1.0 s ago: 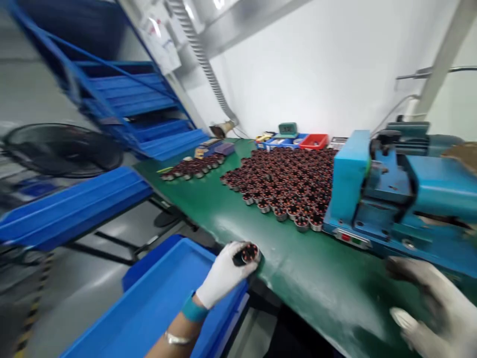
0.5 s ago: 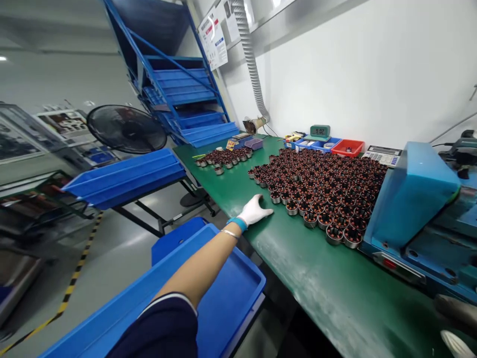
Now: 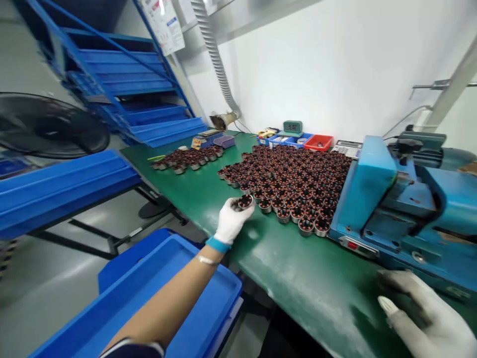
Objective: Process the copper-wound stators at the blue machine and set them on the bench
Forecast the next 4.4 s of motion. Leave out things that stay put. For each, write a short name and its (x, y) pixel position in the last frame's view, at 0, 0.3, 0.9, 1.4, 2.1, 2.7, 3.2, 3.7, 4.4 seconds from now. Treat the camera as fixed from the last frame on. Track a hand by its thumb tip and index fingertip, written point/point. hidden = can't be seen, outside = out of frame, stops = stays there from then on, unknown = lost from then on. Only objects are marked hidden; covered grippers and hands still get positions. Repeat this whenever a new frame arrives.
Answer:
copper-wound stator: (244, 203) (339, 259) (452, 250) (447, 275) (455, 277) (434, 280) (433, 280) (433, 265) (451, 250)
left hand: (256, 206)/(246, 200) (350, 271)/(335, 241) (465, 262)/(433, 243) (475, 295)/(444, 262) (466, 295)/(455, 255) (449, 301)/(423, 263) (446, 299)/(416, 257) (459, 287)/(426, 243) (466, 267)/(446, 242)
right hand: (378, 295)/(377, 277) (374, 304)/(373, 265) (453, 254)/(446, 242) (449, 288)/(449, 260) (467, 287)/(456, 254) outside/(475, 276) outside/(475, 278) (429, 277)/(428, 253) (463, 266)/(448, 245)

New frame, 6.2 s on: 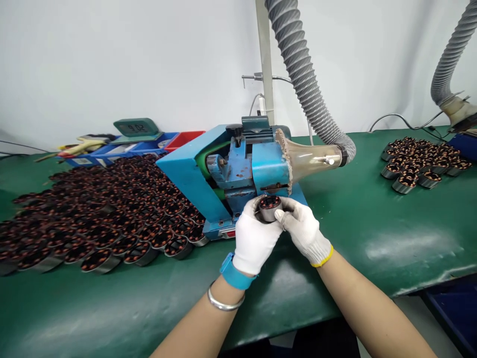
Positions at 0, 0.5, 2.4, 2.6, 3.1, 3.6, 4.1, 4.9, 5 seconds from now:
copper-wound stator: (269, 208) (269, 202) outside outside hidden hidden hidden hidden hidden
copper-wound stator: hidden hidden hidden (67, 287) (273, 216) (277, 199) (277, 199) (264, 214) (270, 220)
right hand: (274, 212)/(268, 201) (276, 203)/(268, 196) (249, 259)/(252, 245) (246, 264)/(245, 250) (266, 227)/(270, 203) (272, 202)/(275, 193) (273, 206)/(275, 195) (276, 217)/(274, 202) (281, 212)/(277, 206)

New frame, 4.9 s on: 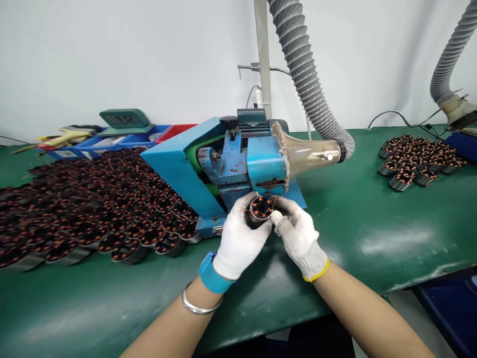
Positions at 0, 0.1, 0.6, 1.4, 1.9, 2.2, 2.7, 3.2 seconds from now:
copper-wound stator: (260, 211) (266, 216) (271, 222) (270, 214) (272, 195) (271, 194) (263, 200) (264, 195)
left hand: (271, 217)/(257, 195) (274, 220)/(263, 200) (275, 226)/(270, 211) (284, 220)/(270, 200) (284, 201)/(270, 191) (283, 202)/(270, 193) (274, 201)/(260, 195) (269, 200)/(255, 192)
right hand: (272, 214)/(271, 199) (278, 208)/(274, 203) (285, 201)/(286, 209) (264, 227)/(271, 203) (268, 202)/(272, 191) (268, 205)/(272, 191) (261, 204)/(265, 193) (262, 202)/(266, 190)

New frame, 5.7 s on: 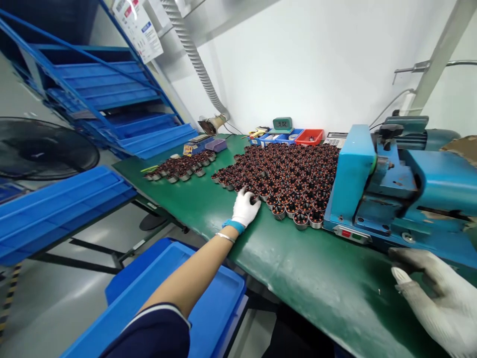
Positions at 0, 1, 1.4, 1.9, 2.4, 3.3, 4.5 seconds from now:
copper-wound stator: (253, 200) (418, 264) (419, 258) (443, 235) (448, 235) (431, 241) (440, 232)
left hand: (260, 201)/(255, 197) (442, 248)/(423, 252) (413, 243)/(399, 231) (472, 251)/(445, 226) (468, 259)/(439, 229) (471, 263)/(431, 233) outside/(440, 232)

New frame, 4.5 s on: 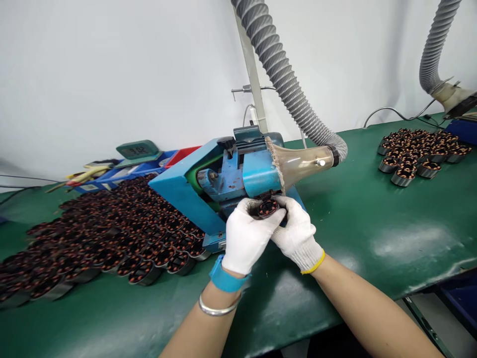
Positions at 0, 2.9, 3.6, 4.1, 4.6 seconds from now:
copper-wound stator: hidden outside outside (104, 330) (263, 228)
left hand: (282, 211)/(269, 208) outside outside (124, 328)/(94, 325) (273, 244)/(256, 210)

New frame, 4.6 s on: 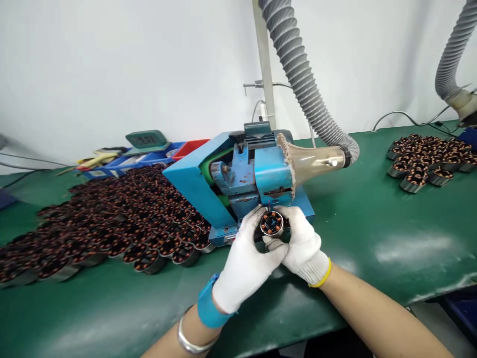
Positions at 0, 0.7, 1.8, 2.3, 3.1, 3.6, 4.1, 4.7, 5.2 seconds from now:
copper-wound stator: (272, 225) (279, 203) (278, 235) (277, 211) (280, 203) (278, 207) (274, 203) (274, 202) (266, 237)
left hand: (281, 241)/(265, 206) (289, 206)/(280, 199) (292, 242)/(280, 219) (291, 222)/(275, 202) (289, 214)/(281, 200) (288, 215)/(277, 202) (282, 209)/(271, 204) (284, 208)/(270, 205) (283, 247)/(260, 224)
right hand: (267, 234)/(274, 210) (277, 211)/(281, 193) (305, 195)/(302, 204) (271, 221)/(277, 200) (278, 210)/(280, 196) (277, 212)/(279, 196) (278, 204)/(272, 200) (278, 205)/(272, 198) (270, 257)/(276, 222)

